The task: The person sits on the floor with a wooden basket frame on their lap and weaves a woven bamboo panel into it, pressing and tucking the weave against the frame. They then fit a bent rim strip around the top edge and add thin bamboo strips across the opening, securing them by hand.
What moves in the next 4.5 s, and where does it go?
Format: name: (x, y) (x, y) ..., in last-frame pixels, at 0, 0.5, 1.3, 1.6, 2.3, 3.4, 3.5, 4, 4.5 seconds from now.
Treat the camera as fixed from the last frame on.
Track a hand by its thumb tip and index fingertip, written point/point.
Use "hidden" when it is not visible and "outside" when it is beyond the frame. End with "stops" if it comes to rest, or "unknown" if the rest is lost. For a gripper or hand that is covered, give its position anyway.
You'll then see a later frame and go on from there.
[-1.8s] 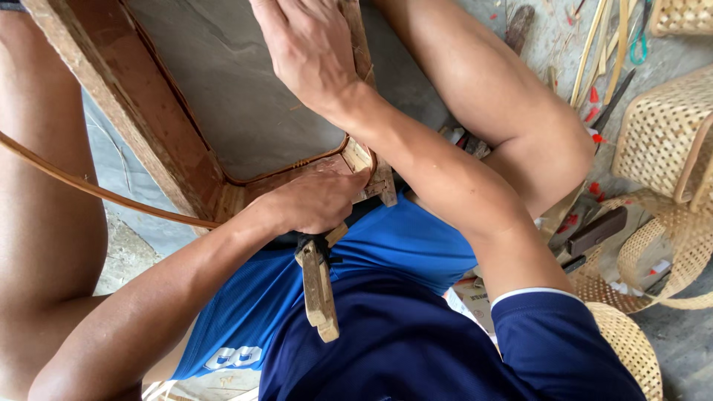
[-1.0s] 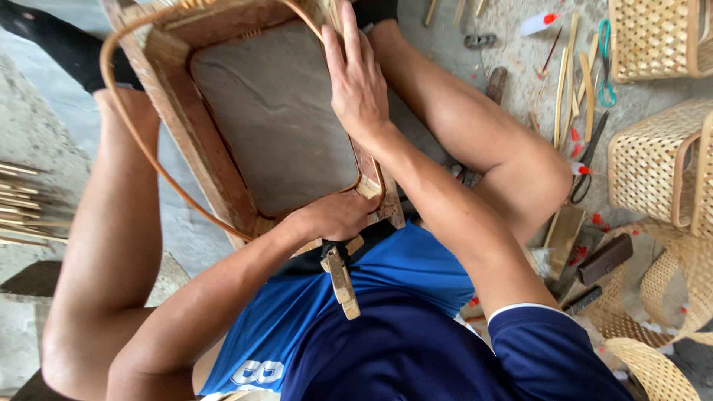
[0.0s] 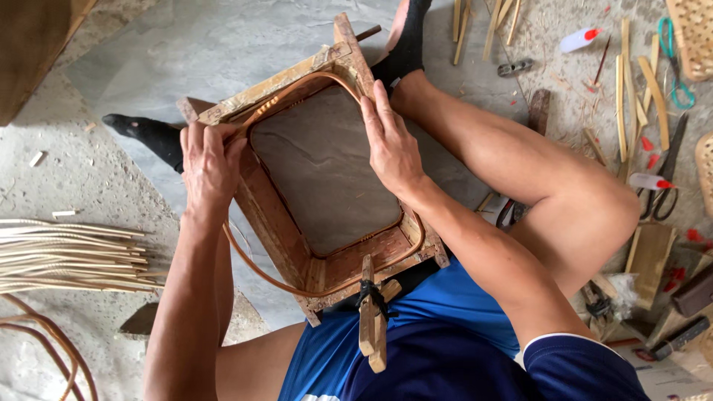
brown bent rattan rim hoop: (319, 184) (325, 184) (316, 175) (316, 171) (322, 161) (321, 143) (325, 171) (319, 146) (302, 151)
left hand: (243, 143)/(229, 132) (245, 135)/(235, 135) (236, 139)/(225, 125) (247, 198)/(237, 214) (276, 171)/(260, 186) (253, 142)/(251, 151) (236, 150)/(219, 161) (260, 162)/(209, 148) (291, 224)/(225, 212)
right hand: (378, 130)/(366, 94) (350, 106)/(373, 53) (257, 103)/(258, 106) (262, 100)/(259, 107) (253, 82)/(252, 83) (309, 98)/(302, 84) (307, 197)/(298, 188) (332, 253)/(312, 260) (313, 216)/(308, 206)

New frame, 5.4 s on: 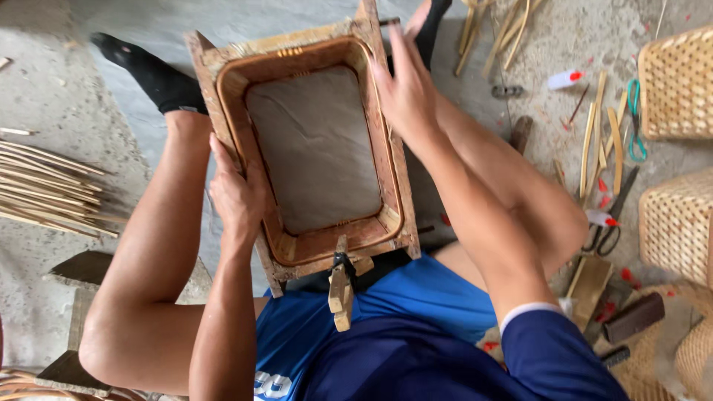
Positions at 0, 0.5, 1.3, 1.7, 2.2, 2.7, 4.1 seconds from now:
wooden clamp with black rubber band: (341, 284) (341, 284) (336, 301) (501, 116) (511, 142) stops
left hand: (253, 164)/(206, 133) (245, 176)/(210, 142) (296, 209)/(302, 196) (374, 248)/(377, 235) (375, 238)/(373, 235) (375, 239)/(375, 234) (248, 147)/(206, 109)
right hand: (368, 50)/(391, 7) (369, 105)/(385, 61) (345, 333)/(322, 273) (477, 133)/(519, 89) (387, 204)/(415, 169) (389, 219)/(409, 190) (255, 191)/(259, 179)

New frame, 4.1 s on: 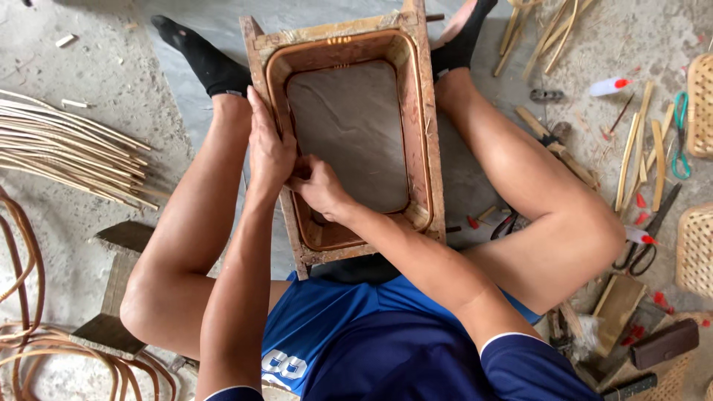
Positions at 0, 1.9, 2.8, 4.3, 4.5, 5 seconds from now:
woven bamboo panel loop: hidden outside (246, 119) (359, 123) (360, 134) (360, 136)
left hand: (285, 130)/(248, 88) outside (112, 179)/(7, 129) unknown

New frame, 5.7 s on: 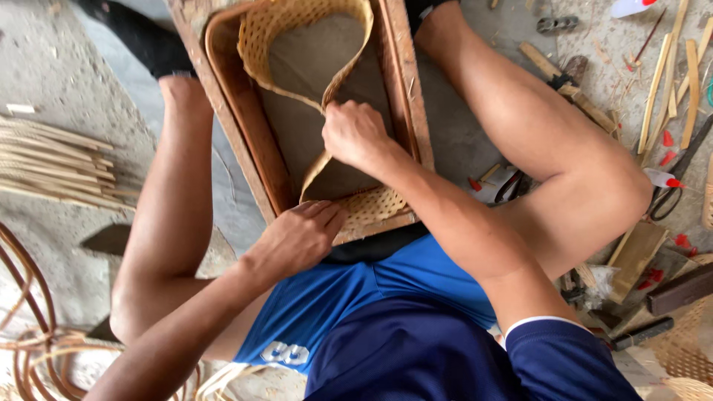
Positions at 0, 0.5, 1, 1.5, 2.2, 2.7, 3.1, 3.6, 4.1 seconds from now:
woven bamboo panel loop: (325, 111) (333, 131) (331, 139) (325, 144) (321, 117) (336, 141) (331, 131) (317, 117) (320, 125)
left hand: (331, 223)/(338, 208) (325, 222)/(326, 207) (325, 225)/(328, 207) (305, 151)/(284, 140) (300, 151)/(291, 153) (297, 151)/(284, 153) (285, 155)/(281, 162) (265, 152)/(251, 139) (283, 164)/(277, 163)
right hand: (331, 122)/(339, 125) (337, 102)/(343, 112) (330, 105)/(338, 106) (338, 154)/(346, 124) (256, 76)/(229, 50) (312, 212)/(305, 213) (318, 221)/(302, 219) (322, 153)/(307, 128) (264, 84)/(246, 53)

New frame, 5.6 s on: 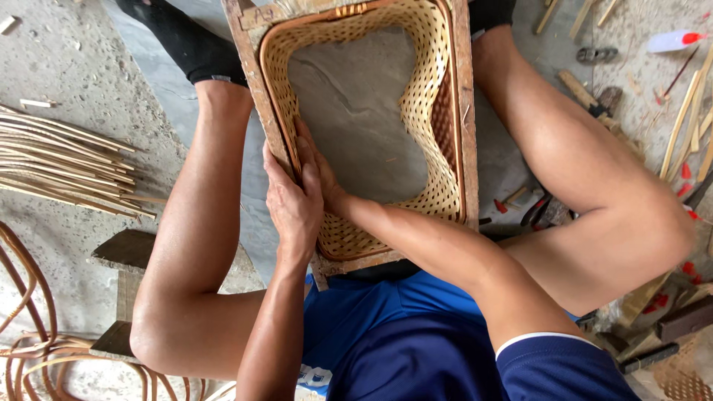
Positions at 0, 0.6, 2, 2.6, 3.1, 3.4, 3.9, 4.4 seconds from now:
woven bamboo panel loop: (365, 131) (358, 143) (383, 159) (350, 139) (374, 151) stops
pale thin bamboo hoop: hidden hidden hidden outside outside (441, 57) (373, 135) (348, 86)
left hand: (308, 165)/(263, 140) (319, 167)/(274, 140) (453, 84)/(439, 70) (433, 112)/(428, 101) (377, 96)/(382, 86) (311, 51)/(319, 4) (276, 174)/(260, 140) (312, 121)/(298, 91)
right hand: (303, 135)/(293, 111) (364, 70)/(378, 9) (443, 224)/(430, 172) outside outside (485, 167)/(474, 143) (462, 86)/(464, 75) (408, 79)/(411, 69)

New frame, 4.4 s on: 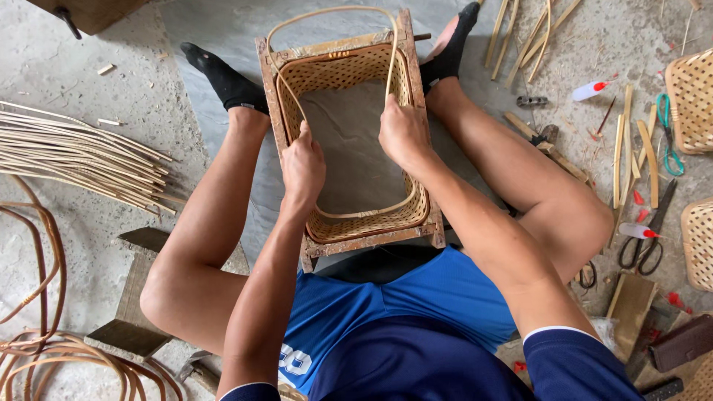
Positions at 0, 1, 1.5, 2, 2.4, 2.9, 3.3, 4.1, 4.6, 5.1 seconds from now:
pale thin bamboo hoop: (340, 114) (348, 144) (352, 151) (347, 156) (344, 151) (353, 166) (351, 153) (354, 160) (357, 170) (358, 169)
left hand: (312, 141)/(304, 120) (318, 75)/(316, 48) unknown
right hand: (386, 116)/(389, 110) (393, 137)/(397, 131) (396, 142)/(398, 139) (384, 151)/(385, 145) (370, 161)/(372, 164) (291, 161)/(293, 150) (302, 157)/(303, 144) (331, 157)/(331, 157) (408, 227)/(418, 234) (426, 244)/(430, 246)

